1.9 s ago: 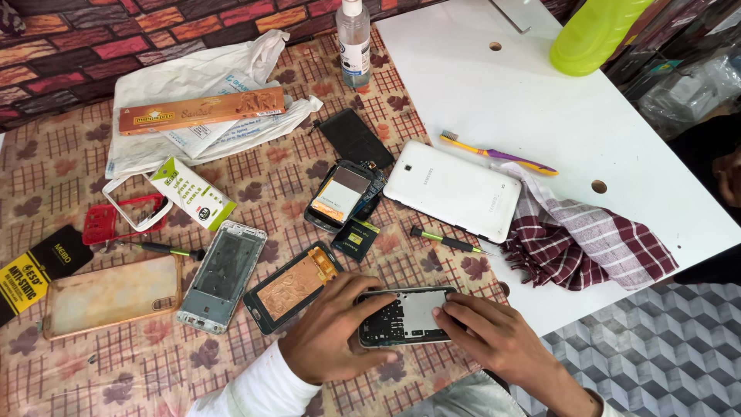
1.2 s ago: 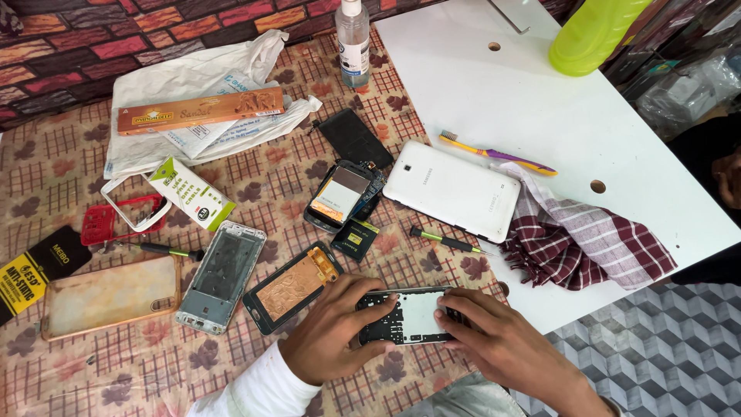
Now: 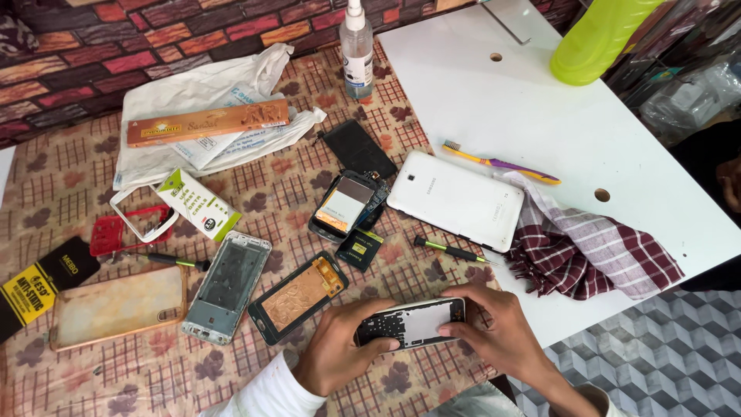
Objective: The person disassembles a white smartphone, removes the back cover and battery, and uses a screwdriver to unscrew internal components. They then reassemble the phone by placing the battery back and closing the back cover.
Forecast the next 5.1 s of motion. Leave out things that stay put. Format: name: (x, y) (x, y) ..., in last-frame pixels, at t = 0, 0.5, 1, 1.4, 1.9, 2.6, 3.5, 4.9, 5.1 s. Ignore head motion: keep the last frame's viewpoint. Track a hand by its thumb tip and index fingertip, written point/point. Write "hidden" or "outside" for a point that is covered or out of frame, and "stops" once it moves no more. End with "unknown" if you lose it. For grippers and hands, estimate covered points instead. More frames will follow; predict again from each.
white smartphone with exposed internals: (410, 323) (409, 316) (425, 337) (423, 335) (399, 313) (413, 309) (405, 313) (416, 316) (415, 314)
left hand: (396, 344)/(395, 306) (390, 334)/(381, 298) (394, 354)/(397, 330) (386, 348)/(394, 329) (385, 322)/(392, 295) (381, 319)/(368, 290) (361, 320)/(376, 307) (368, 326)/(382, 312) (379, 327)/(383, 308)
right hand: (441, 331)/(444, 295) (440, 324)/(444, 313) (456, 324)/(455, 314) (454, 325)/(451, 316) (450, 330)/(429, 297) (460, 310)/(444, 295) (425, 329)/(420, 301) (447, 320)/(434, 305) (458, 315)/(443, 306)

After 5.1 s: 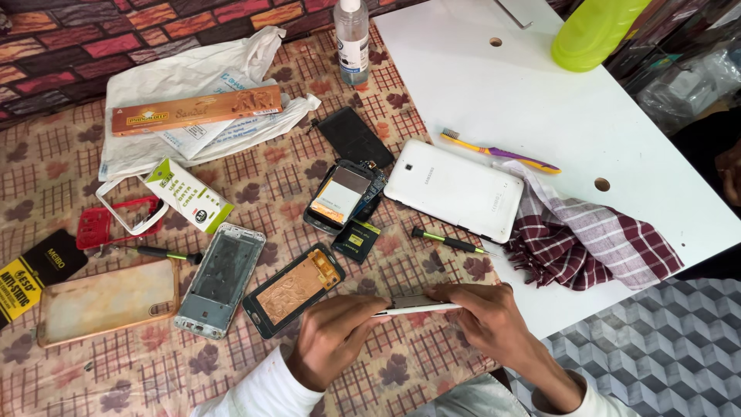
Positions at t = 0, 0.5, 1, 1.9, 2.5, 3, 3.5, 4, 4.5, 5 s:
white smartphone with exposed internals: (415, 306) (404, 304) (396, 298) (402, 276) (424, 296) (415, 310) (415, 315) (417, 302) (419, 307) (415, 313)
left hand: (377, 318)/(382, 299) (375, 317)/(367, 307) (373, 314)/(365, 285) (389, 308)/(390, 285) (363, 318)/(378, 301) (386, 335)/(392, 322) (390, 338)/(394, 327) (388, 321)/(393, 304) (378, 312)/(383, 291) (371, 303)/(374, 291)
right hand: (458, 306)/(442, 297) (441, 309)/(442, 304) (419, 301)/(418, 300) (416, 268)/(404, 262) (456, 292)/(454, 275) (473, 307)/(445, 292) (459, 357)/(434, 312) (462, 304)/(448, 293) (454, 280)/(447, 266) (433, 299)/(434, 277)

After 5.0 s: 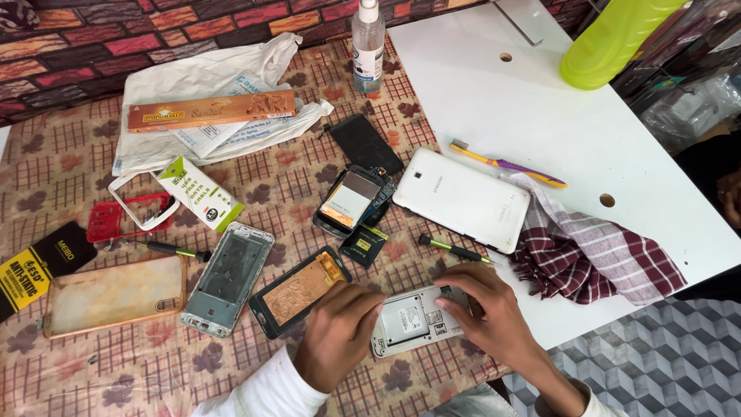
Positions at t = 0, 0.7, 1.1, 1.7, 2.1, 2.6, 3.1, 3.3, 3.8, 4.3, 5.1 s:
black and green screwdriver: (455, 249) (455, 249) (455, 249) (441, 247) (411, 232) (417, 240) (422, 245) (423, 245) (430, 243) (440, 250) (423, 254)
gray metal phone frame: (227, 279) (227, 279) (227, 279) (227, 279) (241, 262) (235, 267) (237, 270) (240, 270) (320, 304) (341, 312) (324, 308)
left hand: (377, 306)/(381, 294) (378, 318)/(380, 301) (378, 320)/(379, 303) (378, 318)/(377, 302) (282, 265)/(256, 245) (259, 278)/(225, 225) (266, 275)/(229, 225) (270, 279)/(235, 233) (342, 315)/(327, 259) (360, 328)/(345, 269) (341, 328)/(327, 265)
right hand: (438, 305)/(439, 283) (406, 299)/(399, 279) (350, 269)/(344, 258) (460, 256)/(424, 221) (417, 243)/(379, 200) (417, 251)/(388, 208) (425, 258)/(399, 217) (427, 260)/(401, 218) (429, 259)/(408, 216) (437, 266)/(424, 224) (419, 270)/(408, 224)

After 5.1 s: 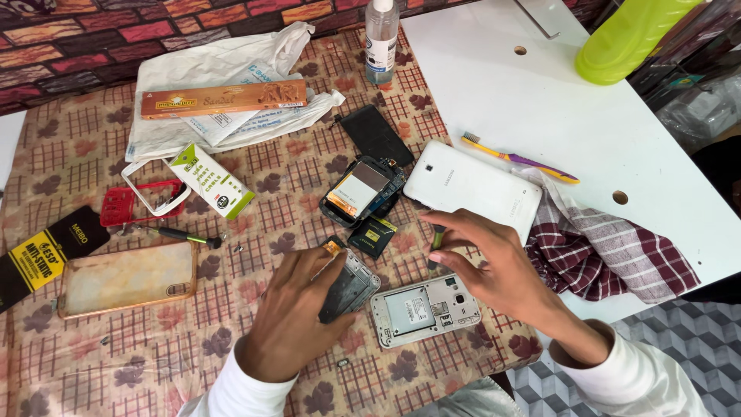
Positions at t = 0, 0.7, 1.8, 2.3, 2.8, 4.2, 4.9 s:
black and green screwdriver: (437, 246) (334, 273) (439, 240) (432, 244) (432, 244) (434, 253) (434, 256)
gray metal phone frame: (335, 297) (318, 298) stops
left hand: (352, 317)/(339, 254) (275, 268)/(281, 257) (397, 310)/(394, 278) (394, 307)/(396, 291) (390, 306)/(394, 296) (389, 302)/(390, 297) (390, 303)/(389, 298)
right hand: (432, 261)/(422, 214) (333, 286)/(335, 252) (444, 242)/(469, 200) (437, 247)/(461, 203) (438, 245)/(461, 203) (439, 259)/(467, 219) (434, 269)/(461, 221)

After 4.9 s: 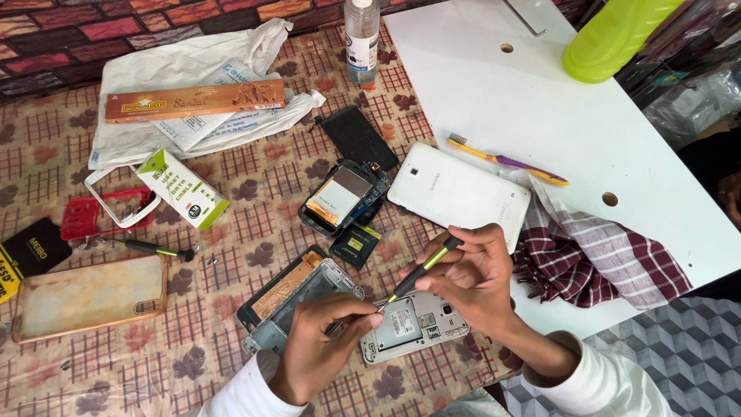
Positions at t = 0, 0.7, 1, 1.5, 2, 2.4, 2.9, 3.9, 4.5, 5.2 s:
black and green screwdriver: (421, 269) (420, 274) (468, 276) (519, 306) (508, 314) (498, 318) (494, 324) (488, 319) (482, 324) (498, 319)
left hand: (377, 318)/(375, 313) (387, 327)/(379, 297) (405, 360)/(390, 302) (401, 361)/(389, 303) (401, 361)/(388, 303) (401, 361)/(389, 303) (398, 361)/(388, 304) stops
right hand: (422, 282)/(449, 233) (416, 292)/(446, 231) (461, 291)/(506, 234) (504, 319)/(561, 287) (499, 329)/(544, 298) (485, 333)/(527, 310) (475, 333)/(512, 316) (461, 339)/(499, 304) (468, 336)/(488, 315) (475, 331)/(530, 312)

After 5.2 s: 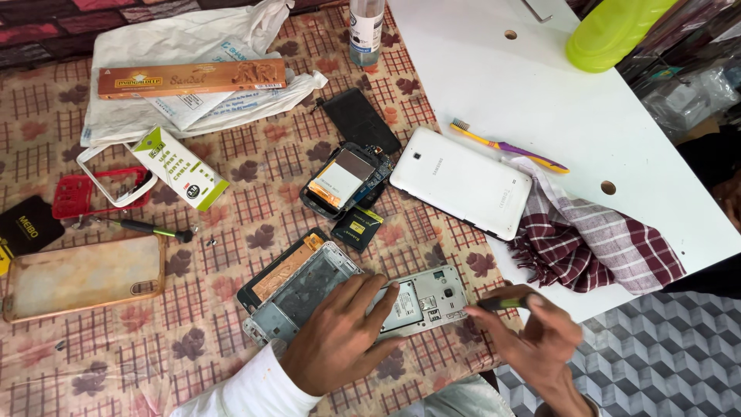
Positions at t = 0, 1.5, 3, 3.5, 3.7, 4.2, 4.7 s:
black and green screwdriver: (501, 302) (307, 289) (470, 288) (471, 288) (471, 290) (467, 293) (524, 264)
left hand: (401, 348)/(391, 290) (266, 265)/(275, 245) (410, 331)/(412, 315) (408, 328)/(408, 315) (407, 328)/(409, 316) (407, 328)/(410, 315) (411, 333)/(401, 286)
right hand: (477, 315)/(535, 295) (310, 302)/(309, 257) (460, 300)/(507, 251) (459, 300)/(507, 253) (459, 301)/(507, 255) (456, 306)/(505, 260) (507, 272)/(568, 240)

